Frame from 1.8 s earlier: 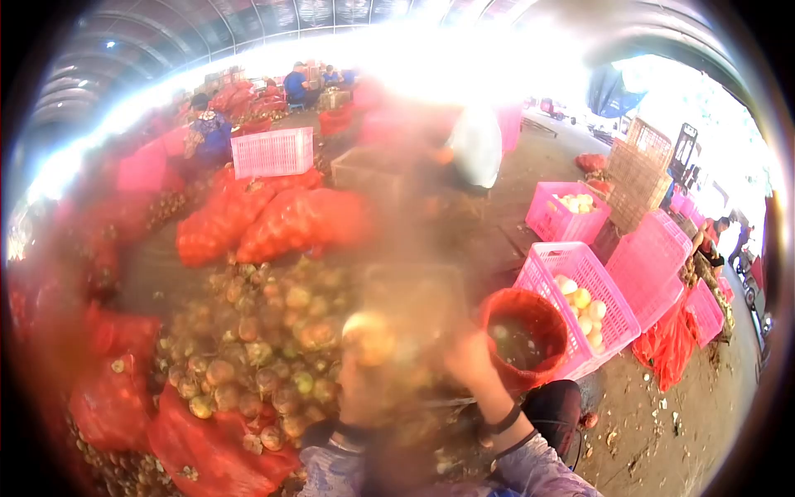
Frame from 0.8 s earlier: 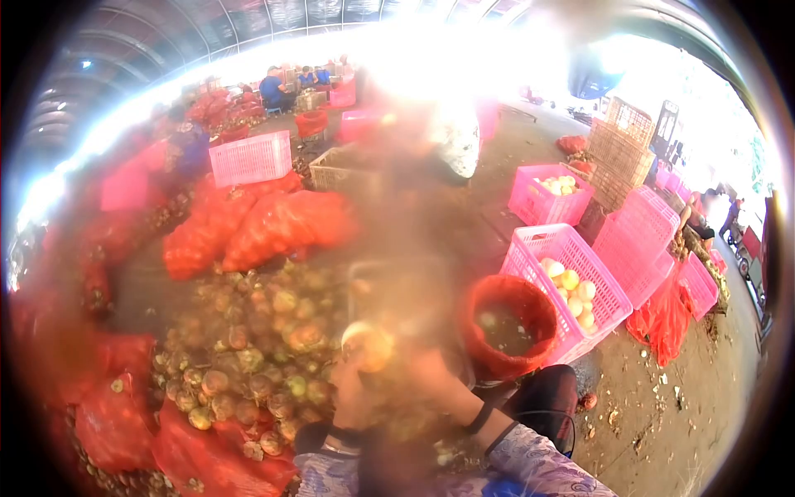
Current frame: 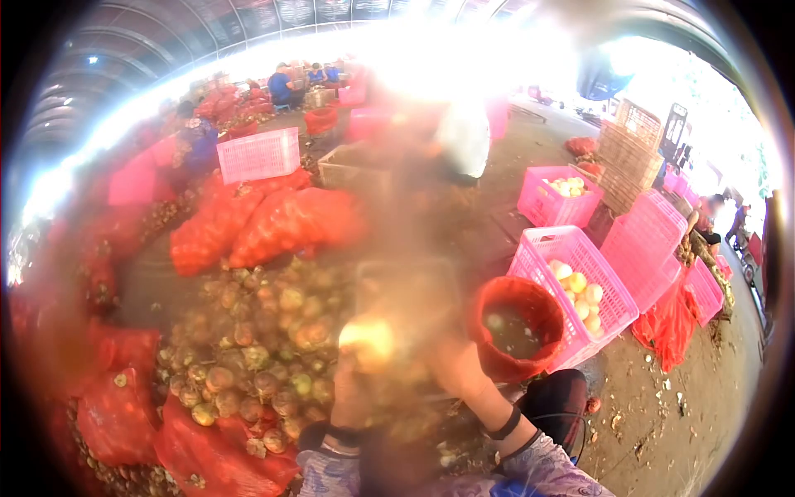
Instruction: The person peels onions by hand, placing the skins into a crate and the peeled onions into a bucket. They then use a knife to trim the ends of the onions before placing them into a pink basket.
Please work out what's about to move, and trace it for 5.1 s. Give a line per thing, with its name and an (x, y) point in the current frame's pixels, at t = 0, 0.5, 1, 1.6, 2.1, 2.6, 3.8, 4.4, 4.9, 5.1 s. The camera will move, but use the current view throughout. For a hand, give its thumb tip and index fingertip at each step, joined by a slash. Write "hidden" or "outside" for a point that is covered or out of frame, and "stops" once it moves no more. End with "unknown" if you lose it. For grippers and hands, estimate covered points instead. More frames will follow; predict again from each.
yellow onion: (366, 343) (383, 354) (401, 362) (409, 356) (402, 365) (379, 346) (388, 355) (397, 372) (404, 360) (404, 357)
left hand: (352, 347)/(364, 329) (378, 359)/(387, 338) (404, 380)/(396, 336) (400, 374)/(393, 328) (397, 375)/(394, 334) (361, 353)/(385, 332) (381, 366)/(383, 332) (380, 387)/(392, 345) (403, 366)/(401, 331) (401, 363)/(397, 328)
right hand: (427, 355)/(425, 342) (413, 363)/(400, 323) (431, 337)/(434, 339) (433, 318)/(440, 311) (427, 315)/(431, 306) (413, 367)/(414, 340) (428, 352)/(421, 342) (429, 351)/(422, 342) (426, 348)/(433, 336) (432, 354)/(425, 341)

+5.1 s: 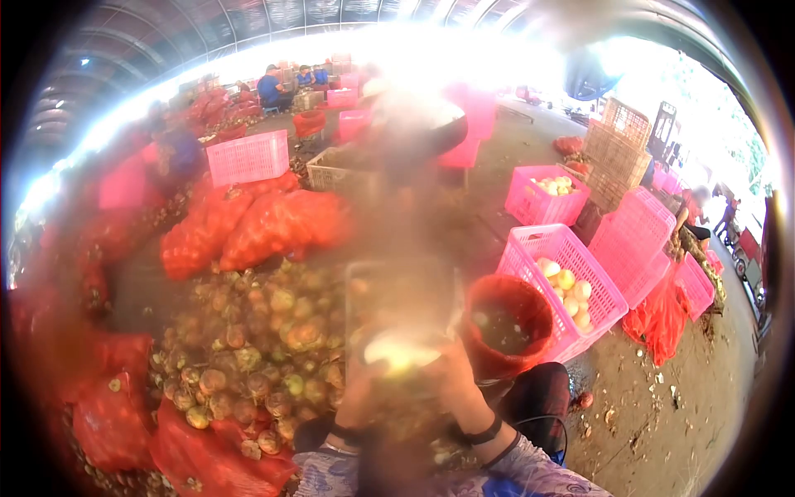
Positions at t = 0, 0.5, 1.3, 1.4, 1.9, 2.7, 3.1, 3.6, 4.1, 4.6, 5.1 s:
yellow onion: (394, 353) (377, 359) (347, 345) (351, 346) (354, 339) hidden hidden hidden hidden hidden hidden
yellow onion: hidden hidden hidden hidden hidden hidden hidden hidden hidden (394, 340) (369, 341)
curved paring knife: hidden (479, 268) hidden hidden hidden hidden hidden hidden (417, 335) hidden hidden
left hand: (391, 358)/(386, 325) (369, 363)/(378, 332) (321, 343)/(359, 323) (323, 343)/(359, 323) (325, 347)/(343, 325) (349, 286)/(355, 272) (252, 371)/(249, 367) (317, 326)/(313, 318) (314, 323)/(310, 311) (393, 337)/(401, 313) (360, 321)/(378, 313)
right hand: (421, 350)/(415, 338) (464, 302)/(456, 288) (405, 305)/(402, 295) (396, 327)/(390, 318) (418, 308)/(422, 295) (440, 354)/(437, 336) (429, 357)/(433, 354) (429, 358)/(428, 350) (405, 357)/(407, 351) (412, 344)/(407, 325) (435, 362)/(427, 349)

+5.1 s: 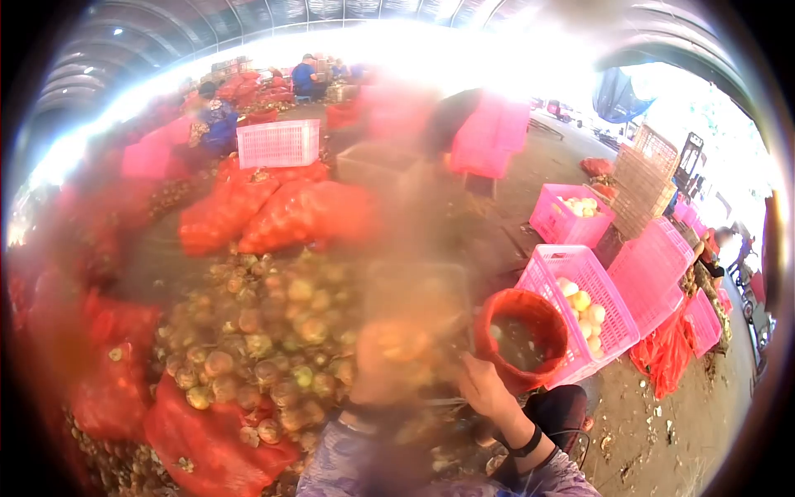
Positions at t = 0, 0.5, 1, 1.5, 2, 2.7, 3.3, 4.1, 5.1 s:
yellow onion: (397, 344) (410, 346) (428, 349) (433, 347) (441, 348) (425, 338) (409, 334) (387, 328) (385, 348)
curved paring knife: hidden hidden hidden hidden (456, 359) (462, 340) (484, 313) (500, 299) (520, 273)
left hand: (392, 324)/(410, 317) (400, 321)/(415, 315) (422, 325)/(433, 319) (429, 324)/(442, 319) (429, 324)/(443, 320) (427, 323)/(422, 317) (382, 318)/(402, 307) (359, 316)/(382, 304) (365, 334)/(381, 323)
right hand: (460, 371)/(453, 358) (480, 374)/(476, 370) (453, 391)/(444, 374) (486, 377)/(479, 368) (461, 379)/(454, 389) (438, 358)/(444, 338) (449, 344)/(460, 334) (482, 312)/(477, 303) (493, 274)/(492, 266)

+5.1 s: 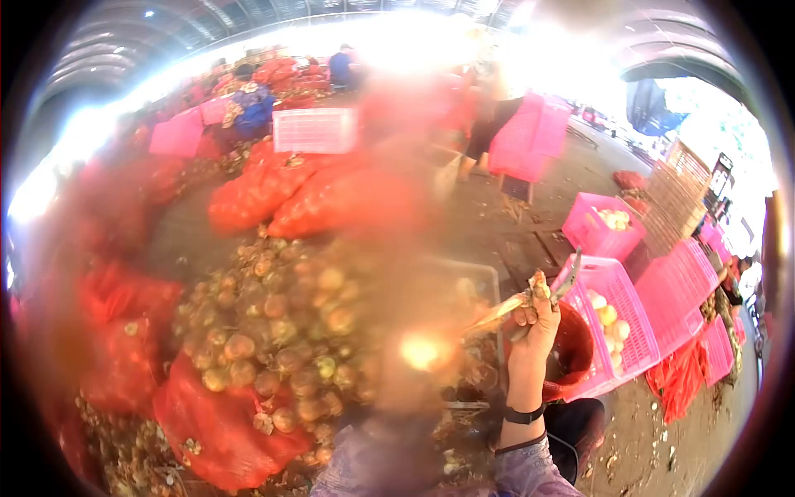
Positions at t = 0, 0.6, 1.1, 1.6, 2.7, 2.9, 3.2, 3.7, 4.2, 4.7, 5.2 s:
yellow onion: (425, 349) (442, 340) (476, 345) (438, 329) (436, 326) (445, 334) (447, 338) (446, 343) (427, 327) (433, 334) (453, 345)
curved paring knife: (565, 283) (542, 299) (524, 311) hidden hidden hidden hidden hidden hidden hidden (454, 356)
left hand: (406, 333)/(423, 323) (441, 355)/(433, 317) (473, 368)/(472, 313) (426, 344)/(438, 325) (451, 323)/(431, 300) (458, 331)/(440, 306) (458, 336)/(445, 310) (453, 336)/(465, 321) (438, 348)/(432, 317) (446, 351)/(433, 309) (454, 369)/(456, 337)
right hand: (539, 282)/(538, 273) (464, 344)/(469, 330) (500, 334)/(502, 321) (482, 325)/(483, 315) (440, 364)/(462, 327) (455, 352)/(462, 337) (457, 349)/(462, 338) (458, 359)/(463, 347) (484, 359)/(487, 343) (492, 373)/(482, 352) (483, 372)/(481, 343)

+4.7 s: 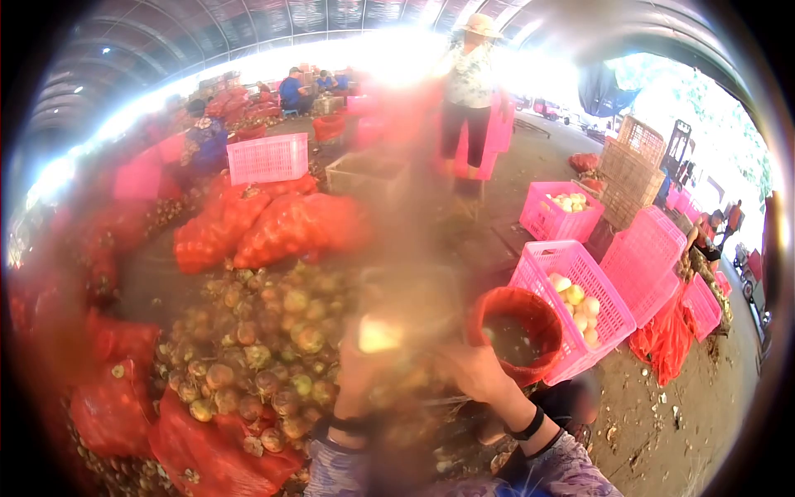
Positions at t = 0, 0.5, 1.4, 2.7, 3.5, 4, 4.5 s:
yellow onion: (381, 334) (403, 342) (404, 348) (406, 356) (408, 359) (408, 351) (407, 361)
curved paring knife: hidden (410, 354) hidden hidden hidden hidden (489, 299)
left hand: (395, 349)/(379, 311) (406, 364)/(406, 335) (411, 362)/(407, 328) (411, 372)/(409, 328) (410, 377)/(407, 328) (406, 364)/(397, 320) (406, 366)/(403, 333)
right hand: (444, 363)/(430, 345) (441, 365)/(433, 338) (442, 351)/(432, 332) (443, 354)/(433, 332) (444, 351)/(441, 338) (439, 341)/(443, 340) (449, 343)/(449, 328)

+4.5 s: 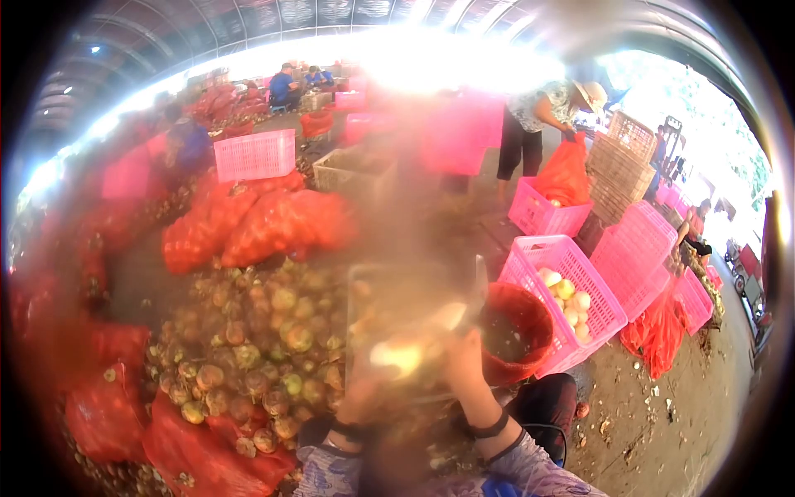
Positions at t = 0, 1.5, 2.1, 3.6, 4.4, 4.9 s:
yellow onion: (396, 359) (396, 352) (388, 344) (403, 349) (371, 343) (369, 341)
curved paring knife: (478, 296) hidden (397, 350) hidden hidden (377, 347)
left hand: (395, 365)/(392, 331) (404, 363)/(396, 326) (388, 350)/(396, 330) (408, 363)/(387, 314) (344, 339)/(374, 319) (348, 341)/(370, 324)
right hand: (438, 340)/(439, 325) (433, 343)/(435, 343) (407, 358)/(417, 335) (431, 330)/(430, 324) (430, 321)/(433, 309) (391, 363)/(398, 337)

